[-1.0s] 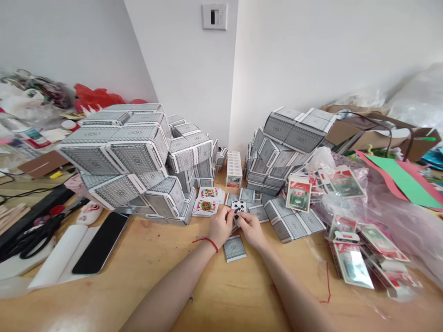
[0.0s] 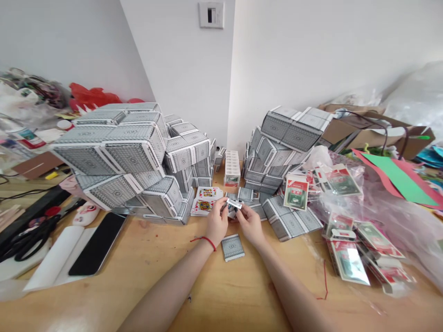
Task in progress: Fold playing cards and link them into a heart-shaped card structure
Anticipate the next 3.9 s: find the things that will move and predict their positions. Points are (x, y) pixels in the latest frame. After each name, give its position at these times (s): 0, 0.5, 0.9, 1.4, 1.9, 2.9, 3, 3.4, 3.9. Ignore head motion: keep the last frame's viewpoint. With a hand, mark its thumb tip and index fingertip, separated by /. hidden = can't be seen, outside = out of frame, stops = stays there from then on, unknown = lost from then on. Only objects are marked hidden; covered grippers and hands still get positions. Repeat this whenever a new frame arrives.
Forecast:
left hand: (227, 209)/(227, 199) (225, 209)/(231, 199) (226, 208)/(231, 200) (221, 207)/(224, 199) (235, 215)/(233, 211) (231, 222)/(233, 220) (231, 222)/(233, 219) (231, 222)/(232, 221) (233, 225)/(233, 224)
right hand: (236, 210)/(233, 204) (238, 211)/(234, 207) (240, 213)/(237, 209) (242, 208)/(238, 204) (245, 206)/(243, 197) (239, 210)/(236, 199) (238, 210)/(235, 199) (238, 211)/(234, 202) (238, 213)/(235, 208)

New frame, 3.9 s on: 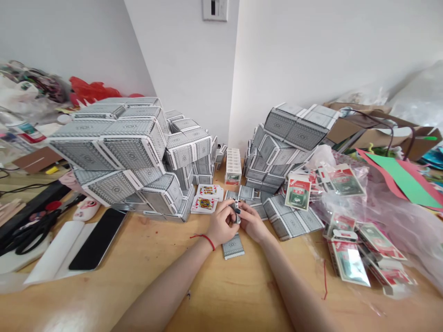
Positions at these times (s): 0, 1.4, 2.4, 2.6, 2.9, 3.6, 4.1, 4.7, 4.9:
folded black-suit playing card piece: (236, 211) (240, 205) (242, 204) (242, 205) (239, 207) stops
left hand: (233, 224)/(233, 222) (234, 210)/(232, 213) (241, 220)/(237, 201) (240, 220)/(236, 200) (236, 218)/(236, 201) (233, 216)/(234, 199) stops
right hand: (239, 212)/(235, 206) (236, 213)/(248, 197) (249, 209)/(246, 195) (249, 212)/(244, 195) (245, 206)/(243, 197) (245, 206)/(243, 206) (244, 206)/(243, 209) (239, 210)/(238, 203) (239, 210)/(237, 207)

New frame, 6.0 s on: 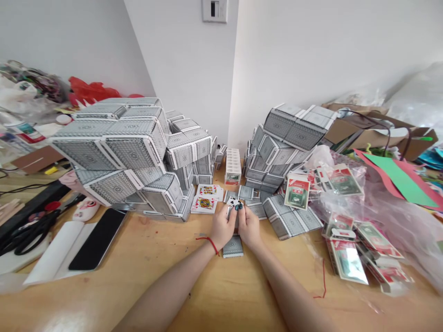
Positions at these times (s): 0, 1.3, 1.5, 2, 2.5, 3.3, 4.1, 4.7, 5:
folded black-suit playing card piece: (235, 206) (235, 210) (235, 209) (239, 204) (239, 205) (241, 206) (237, 212) (239, 214) (239, 215)
gray-backed court playing card: (204, 204) (205, 202) (207, 199) (217, 198) (221, 197) (225, 200) (221, 205) stops
left hand: (235, 210)/(236, 214) (217, 210)/(218, 201) (214, 208)/(217, 197) (210, 200)/(208, 193) (214, 199)/(212, 195) (219, 200)/(221, 201) (216, 201)/(219, 198) (215, 201)/(220, 201) (214, 200)/(219, 204)
right hand: (240, 209)/(238, 217) (243, 205)/(243, 216) (241, 206)/(240, 212) (244, 206)/(246, 202) (243, 206)/(245, 202) (234, 214)/(239, 195) (231, 219)/(233, 201) (232, 222)/(233, 203) (232, 224)/(233, 203)

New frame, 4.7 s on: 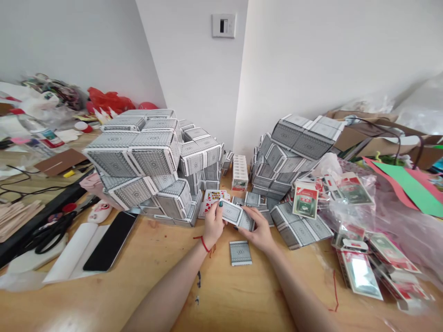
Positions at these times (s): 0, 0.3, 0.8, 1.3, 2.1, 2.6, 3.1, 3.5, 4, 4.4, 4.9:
folded black-suit playing card piece: (246, 220) (247, 222) (246, 221) (246, 221) (243, 220) (243, 208) (241, 213) (246, 211) (250, 208) stops
gray-backed court playing card: (230, 213) (231, 213) (231, 214) (232, 214) (233, 216) (235, 217) (224, 205) (225, 206) (227, 205) stops
left hand: (223, 206)/(228, 206) (223, 206)/(227, 210) (224, 206)/(228, 210) (226, 208)/(230, 212) (230, 211)/(235, 210) (235, 217)/(234, 217) (224, 207)/(221, 204) (220, 204)/(219, 202) (217, 203)/(222, 208) (221, 204)/(219, 202) (221, 204)/(220, 202)
right hand: (240, 229)/(241, 209) (239, 230)/(241, 209) (238, 229)/(240, 209) (238, 229)/(240, 210) (236, 229)/(238, 210) (250, 213)/(250, 217) (240, 221)/(243, 207) (243, 218)/(249, 202) (248, 215)/(254, 200) (253, 213)/(256, 205) (252, 213)/(247, 204)

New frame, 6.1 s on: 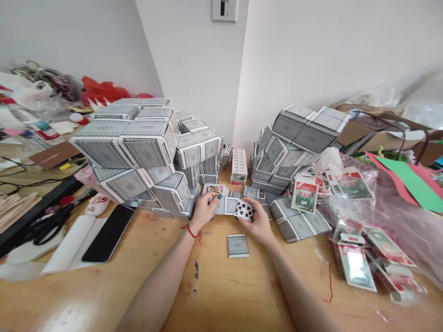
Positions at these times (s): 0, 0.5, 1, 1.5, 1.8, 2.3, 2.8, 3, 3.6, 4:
folded black-suit playing card piece: (244, 210) (244, 212) (246, 212) (242, 214) (241, 215) (239, 215) (236, 216) (238, 217) (242, 211) (232, 195)
gray-backed court playing card: (225, 206) (225, 207) (226, 208) (225, 210) (225, 210) (223, 209) (221, 208) (223, 209) (228, 204) (215, 196)
left hand: (219, 199)/(220, 198) (219, 200)/(220, 198) (219, 200)/(221, 199) (221, 200)/(222, 200) (221, 202)/(223, 200) (227, 206)/(228, 203) (224, 203)/(224, 203) (225, 204)/(227, 204) (227, 205)/(230, 207) (220, 200)/(218, 199)
right hand: (240, 219)/(244, 201) (240, 221)/(243, 202) (241, 222)/(245, 200) (238, 223)/(243, 200) (236, 223)/(240, 203) (233, 224)/(238, 203) (231, 224)/(233, 207) (232, 225)/(234, 208) (237, 218)/(241, 202) (242, 212)/(246, 204)

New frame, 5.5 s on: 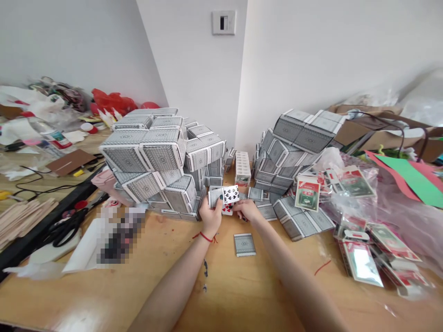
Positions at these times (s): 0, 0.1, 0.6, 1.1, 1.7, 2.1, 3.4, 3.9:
gray-backed red number playing card: (227, 209) (227, 210) (229, 207) (233, 201) (252, 205) (257, 201) (257, 203) (253, 208)
left hand: (220, 199)/(216, 194) (220, 199)/(216, 194) (217, 199)/(212, 193) (217, 199)/(210, 193) (224, 197)/(220, 191) (224, 199)/(220, 192) (225, 199)/(220, 191) (230, 201)/(217, 187)
right hand: (232, 209)/(236, 213) (232, 210)/(235, 213) (236, 209)/(237, 213) (238, 203)/(243, 211) (263, 209)/(261, 207) (264, 208)/(268, 201) (262, 209)/(266, 203) (255, 212)/(254, 202)

